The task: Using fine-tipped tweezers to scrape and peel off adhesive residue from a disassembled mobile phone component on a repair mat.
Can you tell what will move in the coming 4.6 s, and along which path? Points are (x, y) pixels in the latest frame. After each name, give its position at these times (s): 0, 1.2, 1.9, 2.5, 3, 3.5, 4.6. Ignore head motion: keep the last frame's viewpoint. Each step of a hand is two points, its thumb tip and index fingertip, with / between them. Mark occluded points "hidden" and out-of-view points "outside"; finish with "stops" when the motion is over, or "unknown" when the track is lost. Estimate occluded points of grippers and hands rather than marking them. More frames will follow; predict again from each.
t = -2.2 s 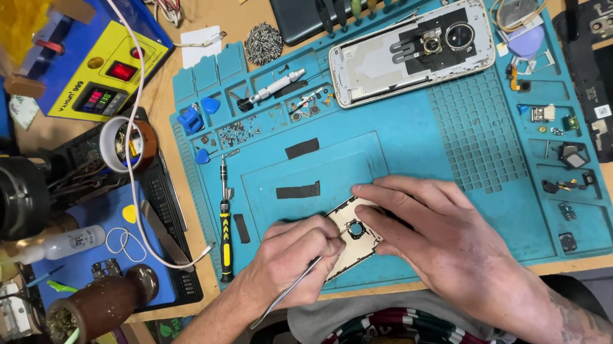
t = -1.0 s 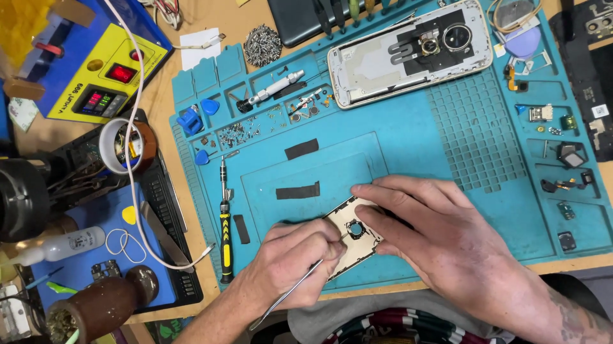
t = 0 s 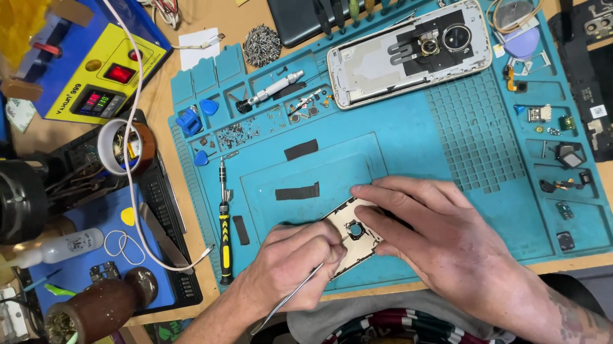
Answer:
cream phone back cover: (343, 238) (343, 238) (343, 239) (324, 242) (329, 213) (333, 209) (326, 236)
thin metal scraping tool: (302, 284) (298, 280) (300, 279) (267, 290) (281, 321) (304, 306) (288, 297)
left hand: (342, 242)/(318, 263) (340, 246)/(324, 261) (343, 241)/(327, 256) (316, 254)/(300, 263) (289, 251)/(284, 276) (298, 248)/(296, 262) (323, 249)/(303, 269)
right hand: (370, 249)/(360, 216) (371, 245)/(359, 215) (372, 245)/(360, 215) (341, 237)/(347, 238) (327, 238)/(340, 230) (340, 232)/(360, 237) (354, 271)/(352, 215)

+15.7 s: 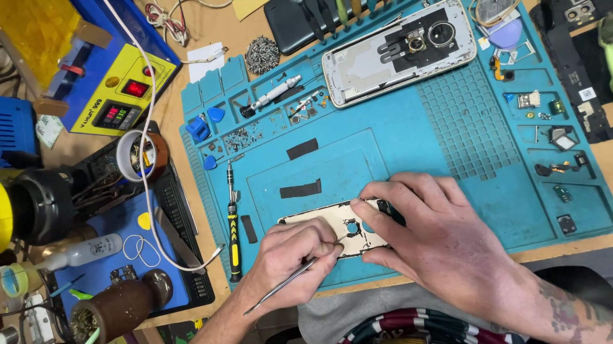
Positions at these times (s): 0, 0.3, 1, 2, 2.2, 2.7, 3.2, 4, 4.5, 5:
thin metal scraping tool: (295, 274) (295, 275) (296, 275) (303, 307) (304, 302) (304, 291) (303, 292) stops
left hand: (341, 244)/(316, 259) (341, 245)/(313, 259) (341, 244)/(312, 260) (338, 261)/(319, 282) (335, 260)/(314, 282) (336, 248)/(317, 267) (335, 246)/(318, 265) (337, 248)/(319, 267) stops
right hand: (360, 253)/(359, 209) (361, 253)/(360, 209) (362, 255)/(359, 210) (363, 271)/(345, 228) (353, 255)/(348, 222) (360, 275)/(350, 215) stops

